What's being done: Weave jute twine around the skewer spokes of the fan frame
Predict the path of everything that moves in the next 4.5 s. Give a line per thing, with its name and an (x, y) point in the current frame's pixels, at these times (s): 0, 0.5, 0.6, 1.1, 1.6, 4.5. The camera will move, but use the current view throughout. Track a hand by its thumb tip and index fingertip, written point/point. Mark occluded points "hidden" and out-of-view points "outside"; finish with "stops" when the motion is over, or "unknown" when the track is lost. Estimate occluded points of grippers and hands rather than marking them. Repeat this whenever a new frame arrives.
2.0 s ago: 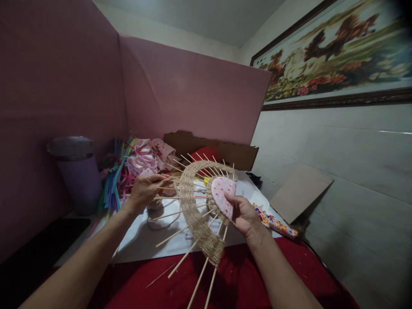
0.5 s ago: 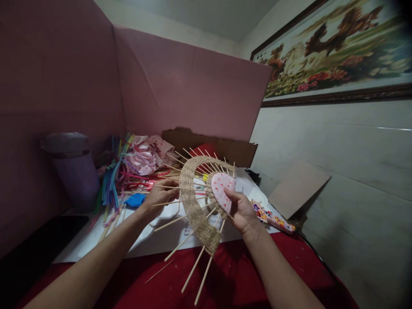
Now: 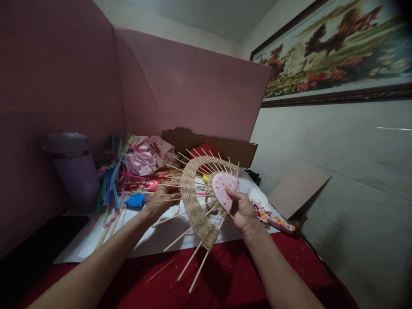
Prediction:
woven skewer fan frame with pink dotted center: (207, 191) (208, 189) (208, 188) (207, 181) (208, 171) (176, 200)
left hand: (188, 195)/(190, 190) (188, 196)/(191, 193) (185, 194)/(189, 192) (188, 194)/(191, 189) (192, 198)/(194, 183) (161, 176)/(160, 180)
right hand: (224, 190)/(221, 184) (226, 188)/(222, 183) (226, 187)/(222, 182) (221, 188)/(222, 182) (211, 185)/(216, 181) unknown

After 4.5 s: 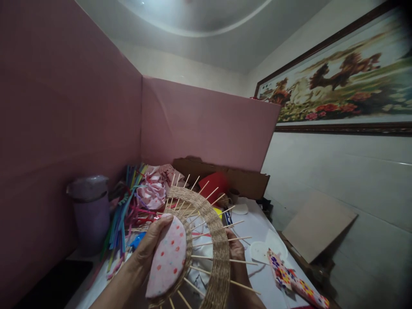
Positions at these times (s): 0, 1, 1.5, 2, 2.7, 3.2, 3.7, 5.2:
woven skewer fan frame with pink dotted center: (188, 252) (181, 250) (175, 249) (173, 250) (168, 247) (168, 245) (168, 243) (166, 241)
jute twine strand: hidden (220, 233) (218, 233) (225, 233) (224, 233) (212, 231) (209, 234) (210, 238)
left hand: (174, 220)/(173, 224) (169, 218)/(169, 220) (166, 216)/(166, 219) (165, 216)/(163, 219) (160, 214)/(158, 215) (157, 213)/(157, 217) (158, 213)/(158, 215) (154, 209)/(154, 208)

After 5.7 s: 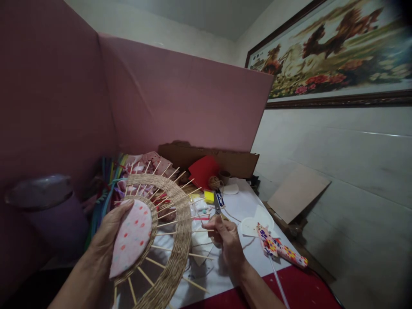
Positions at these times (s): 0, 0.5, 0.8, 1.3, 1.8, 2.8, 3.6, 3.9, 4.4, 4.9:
woven skewer fan frame with pink dotted center: (154, 233) (157, 233) (157, 231) (156, 228) (154, 223) (153, 223) (149, 214) (147, 209) (151, 209) (154, 208)
jute twine strand: (202, 226) (199, 228) (198, 228) (203, 227) (201, 228) (196, 233) (196, 238) stops
left hand: (135, 206)/(136, 206) (139, 207)/(141, 206) (138, 207)/(139, 205) (133, 203)/(131, 200) (128, 201)/(126, 195) (129, 205)/(132, 200) (122, 201)/(119, 197) (118, 201)/(116, 197) unknown
right hand: (215, 218)/(205, 230) (221, 216)/(201, 231) (220, 216)/(200, 228) (217, 218)/(205, 227) (210, 233)/(200, 233) (221, 220)/(198, 236) (207, 232)/(197, 244) (202, 241)/(192, 243) (207, 236)/(197, 251) (199, 234)/(196, 249)

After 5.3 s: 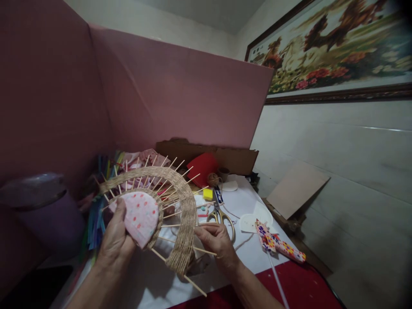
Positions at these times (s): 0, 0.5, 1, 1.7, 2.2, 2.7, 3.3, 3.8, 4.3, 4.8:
woven skewer fan frame with pink dotted center: (154, 203) (157, 193) (159, 174) (153, 161) (153, 164) (156, 166) (164, 171) (156, 164) (164, 173) (178, 181)
jute twine strand: (196, 229) (201, 224) (205, 218) (197, 215) (196, 218) (196, 217) (202, 218) (207, 217) (206, 219) (210, 214)
left hand: (126, 201)/(134, 196) (154, 208)/(158, 199) (162, 187)/(166, 181) (162, 177)/(165, 173) (160, 175)/(164, 172) (162, 177)/(167, 173) (165, 179)/(168, 176) (159, 174)/(159, 171) (164, 177)/(165, 173) (174, 183)/(176, 179)
right hand: (197, 229)/(196, 242) (202, 223)/(199, 235) (208, 220)/(207, 218) (199, 226)/(195, 219) (198, 230)/(193, 223) (198, 230)/(192, 222) (204, 219)/(200, 222) (212, 219)/(212, 223) (212, 220)/(211, 222) (210, 218)/(207, 222)

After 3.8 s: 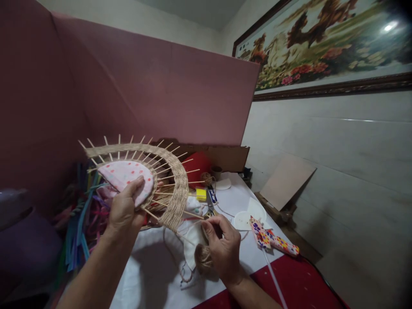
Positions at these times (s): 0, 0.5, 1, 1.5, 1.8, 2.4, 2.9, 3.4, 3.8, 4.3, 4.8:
woven skewer fan frame with pink dotted center: (142, 170) (152, 178) (167, 186) (164, 187) (161, 186) (160, 193) (164, 196) (162, 195) (171, 197) (182, 187) (183, 177)
jute twine strand: (200, 221) (200, 224) (203, 219) (203, 218) (202, 219) (198, 225) (200, 223) (201, 222) (206, 219) (209, 222) (209, 218)
left hand: (146, 180)/(145, 177) (152, 183)/(153, 179) (163, 188)/(165, 183) (157, 187)/(162, 184) (153, 186)/(160, 184) (153, 191)/(159, 186) (155, 193)/(162, 190) (152, 191)/(158, 185) (162, 192)/(169, 194) (166, 185)/(180, 181) (170, 185)/(183, 181)
right hand: (205, 224)/(206, 227) (206, 225)/(205, 227) (203, 222)/(201, 227) (209, 217)/(208, 223) (208, 219)/(209, 225) (202, 223)/(203, 225) (205, 223)/(205, 223) (204, 225)/(202, 225) (205, 222)/(203, 225) (203, 220)/(201, 225) (194, 225)/(191, 230)

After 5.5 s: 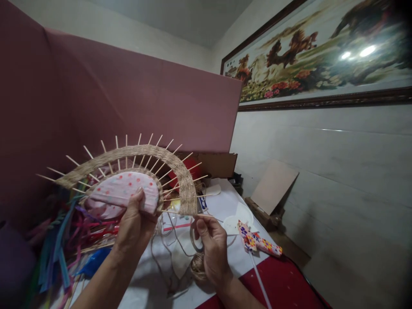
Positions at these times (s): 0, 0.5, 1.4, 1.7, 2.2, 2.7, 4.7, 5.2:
woven skewer fan frame with pink dotted center: (129, 173) (135, 175) (137, 174) (138, 174) (133, 174) (129, 175) (192, 242) (189, 248)
jute twine strand: (194, 219) (197, 221) (195, 225) (195, 226) (198, 224) (194, 224) hidden (152, 216)
left hand: (145, 191)/(148, 186) (153, 194)/(153, 191) (157, 195)/(160, 191) (158, 196)/(162, 192) (155, 196)/(157, 192) (154, 196)/(156, 192) unknown
right hand: (199, 220)/(195, 219) (201, 217)/(198, 223) (196, 218)/(195, 224) (197, 218)/(195, 222) (206, 213)/(202, 221) (195, 219)/(184, 232) (204, 214)/(199, 215) (198, 217)/(192, 221)

